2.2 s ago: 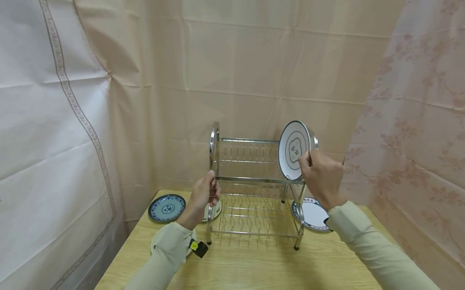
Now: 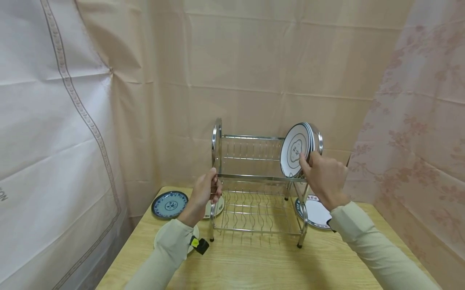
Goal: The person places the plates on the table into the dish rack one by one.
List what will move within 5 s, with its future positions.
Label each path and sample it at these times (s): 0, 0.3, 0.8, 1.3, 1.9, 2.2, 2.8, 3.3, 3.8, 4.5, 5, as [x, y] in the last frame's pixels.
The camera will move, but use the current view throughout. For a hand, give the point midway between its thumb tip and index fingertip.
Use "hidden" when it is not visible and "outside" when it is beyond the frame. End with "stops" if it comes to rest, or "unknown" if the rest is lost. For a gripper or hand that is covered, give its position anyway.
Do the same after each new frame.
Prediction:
right hand: [309, 163] [308, 164] [312, 165] [325, 166] [337, 174] [342, 179] [346, 196] [348, 208] [346, 215] [339, 222] [335, 225]

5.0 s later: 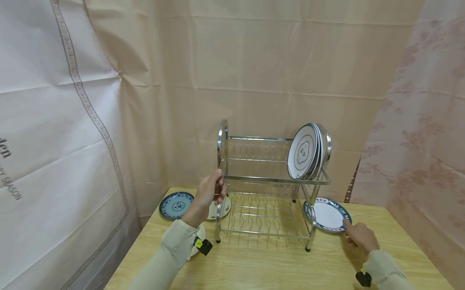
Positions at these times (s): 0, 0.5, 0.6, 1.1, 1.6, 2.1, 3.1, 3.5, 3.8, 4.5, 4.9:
white plate with teal lettered rim: [327, 215] [327, 215] [327, 214] [327, 215] [328, 215] [331, 217] [345, 216] [349, 215] [353, 215] stops
right hand: [345, 228] [342, 230] [341, 231] [340, 231] [341, 233] [344, 232] [361, 232] [364, 231] [367, 230] [375, 232] [376, 230]

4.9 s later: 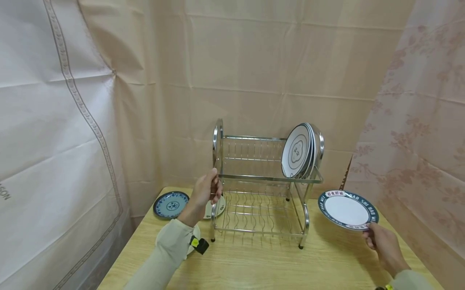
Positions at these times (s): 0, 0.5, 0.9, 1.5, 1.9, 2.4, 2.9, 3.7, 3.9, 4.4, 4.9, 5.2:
white plate with teal lettered rim: [347, 210] [348, 207] [351, 204] [357, 197] [356, 194] [359, 191] [363, 189] [368, 183] [368, 181] [364, 179] [358, 176] [354, 174]
right hand: [366, 227] [367, 223] [370, 221] [377, 216] [377, 213] [382, 210] [386, 209] [393, 204] [393, 203] [391, 200] [388, 197] [384, 193]

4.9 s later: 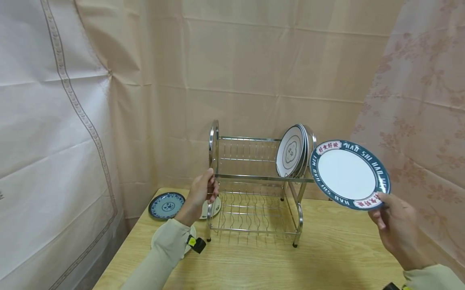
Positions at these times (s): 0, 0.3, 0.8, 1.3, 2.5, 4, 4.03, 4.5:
white plate with teal lettered rim: [349, 175] [345, 173] [339, 171] [331, 169] [310, 159] [296, 148] [296, 148] hidden
right hand: [376, 194] [372, 191] [367, 186] [361, 182] [337, 169] [321, 161] [321, 161] unknown

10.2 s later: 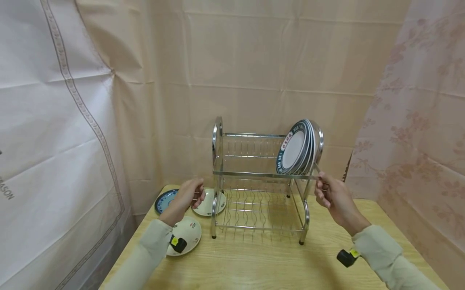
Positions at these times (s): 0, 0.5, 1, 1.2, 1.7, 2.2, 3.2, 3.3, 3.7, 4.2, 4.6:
cream plate with small floral motifs: [180, 235] [180, 235] [180, 235] [180, 235] [180, 234] [180, 234] [180, 234] [180, 233] [178, 230] [177, 224] [181, 223]
left hand: [203, 186] [178, 210] [166, 227] [165, 230] [162, 235] [162, 241] [163, 241] [163, 240] [161, 237] [161, 232] [165, 229]

